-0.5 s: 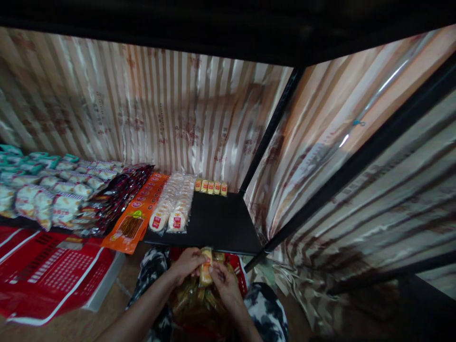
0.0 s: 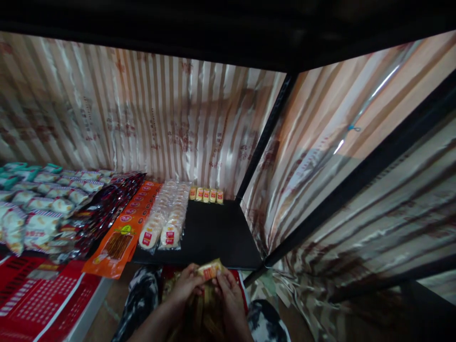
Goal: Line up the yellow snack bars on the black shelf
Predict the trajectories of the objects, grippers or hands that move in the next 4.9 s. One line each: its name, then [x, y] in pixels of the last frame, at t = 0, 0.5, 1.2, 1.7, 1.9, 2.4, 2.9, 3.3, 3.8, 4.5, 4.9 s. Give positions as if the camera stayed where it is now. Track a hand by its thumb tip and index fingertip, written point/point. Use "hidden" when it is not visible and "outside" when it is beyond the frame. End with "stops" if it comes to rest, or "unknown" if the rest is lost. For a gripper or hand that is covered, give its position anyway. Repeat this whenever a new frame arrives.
yellow snack bar: [209, 271] [212, 249] [197, 203] [194, 196] [193, 196] [194, 195] [193, 198] stops
yellow snack bar: hidden hidden hidden hidden hidden hidden hidden hidden hidden [194, 293] [204, 268]
left hand: [207, 274]/[203, 272] [206, 260]/[203, 254] [200, 214]/[199, 210] [197, 206]/[195, 201] [196, 205]/[195, 200] [197, 205]/[196, 201] [199, 212]/[201, 208] [192, 286]/[198, 280] [191, 307]/[194, 302] [192, 295]/[194, 282] [201, 272]/[202, 266]

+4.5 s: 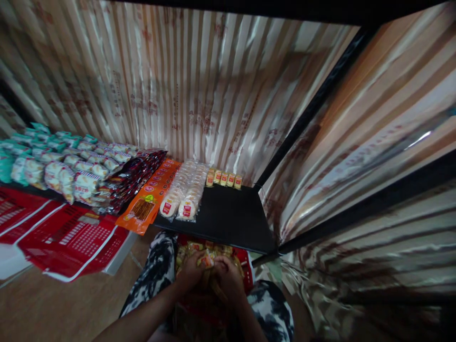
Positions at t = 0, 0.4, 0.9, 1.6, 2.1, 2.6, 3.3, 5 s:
yellow snack bar: [207, 260] [218, 242] [222, 207] [220, 179] stops
left hand: [204, 262]/[206, 252] [214, 245]/[215, 241] [216, 215]/[217, 209] [222, 188]/[221, 184] [221, 188]/[221, 184] [223, 186]/[225, 182] [222, 196]/[225, 196] [217, 264]/[218, 252]
right hand: [217, 261]/[215, 262] [222, 249]/[224, 243] [224, 213]/[225, 208] [223, 185]/[223, 185] [221, 187]/[222, 184] [220, 191]/[219, 185] [225, 198]/[225, 193] unknown

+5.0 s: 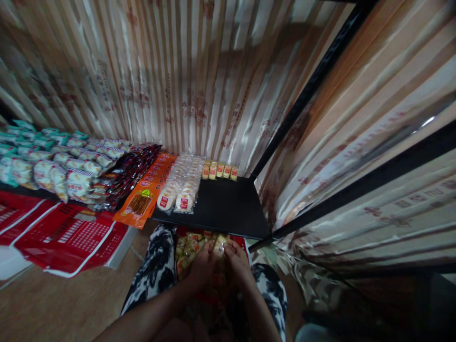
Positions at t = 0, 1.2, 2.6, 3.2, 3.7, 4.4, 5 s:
yellow snack bar: [219, 247] [222, 216] [222, 173] stops
left hand: [216, 251]/[216, 240] [218, 214]/[220, 214] [222, 179]/[223, 175] [221, 189]/[225, 187] [208, 246]/[215, 242] [197, 249]/[203, 241] [196, 250]/[206, 246]

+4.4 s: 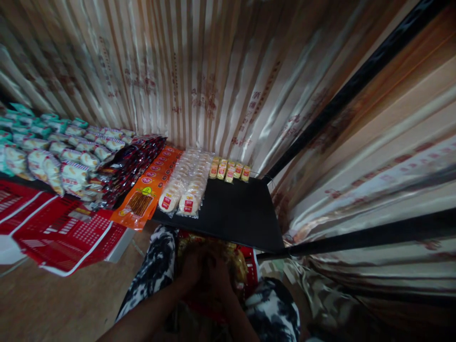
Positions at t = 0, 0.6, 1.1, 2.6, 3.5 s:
yellow snack bar: hidden [211, 259] [217, 253] [243, 175] [239, 174]
left hand: [200, 256]/[206, 247] [199, 262]/[210, 258] [211, 255]/[213, 235] [244, 184]/[245, 180] [238, 181]/[241, 180]
right hand: [211, 260]/[207, 250] [225, 258]/[220, 258] [226, 264]/[226, 255] [245, 178]/[247, 179] [241, 181]/[241, 177]

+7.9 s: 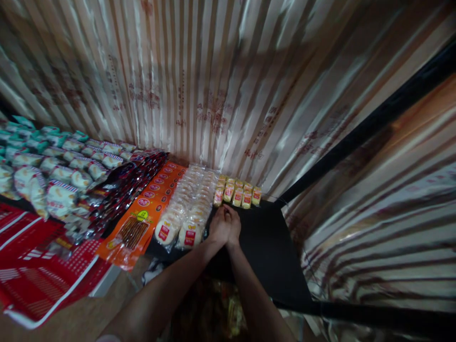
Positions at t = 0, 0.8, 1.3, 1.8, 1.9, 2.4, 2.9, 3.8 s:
yellow snack bar: hidden hidden hidden [206, 327] [205, 328] [222, 301] [234, 241] [230, 197]
left hand: [228, 218]/[230, 211] [201, 318]/[207, 303] [203, 320]/[205, 316] [202, 322]/[201, 326] [203, 323]/[201, 327] [218, 286]/[218, 292] [228, 250]/[230, 241] [230, 205]/[232, 204]
right hand: [226, 215]/[224, 207] [214, 316]/[210, 302] [213, 328]/[205, 309] [214, 334]/[209, 315] [213, 335]/[210, 316] [224, 310]/[223, 287] [236, 248]/[237, 240] [232, 207]/[233, 203]

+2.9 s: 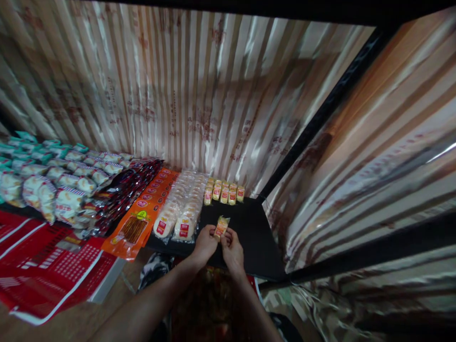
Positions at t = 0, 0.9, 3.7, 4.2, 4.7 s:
yellow snack bar: [221, 228] [218, 195] [215, 199] stops
yellow snack bar: hidden hidden hidden [206, 281] [213, 267]
left hand: [217, 236]/[218, 230] [218, 201]/[220, 201] [196, 284]/[203, 277] [202, 285]/[208, 278] [207, 280]/[214, 259]
right hand: [223, 235]/[225, 229] [220, 204]/[221, 201] [200, 284]/[198, 282] [209, 285]/[209, 284] [215, 277]/[217, 267]

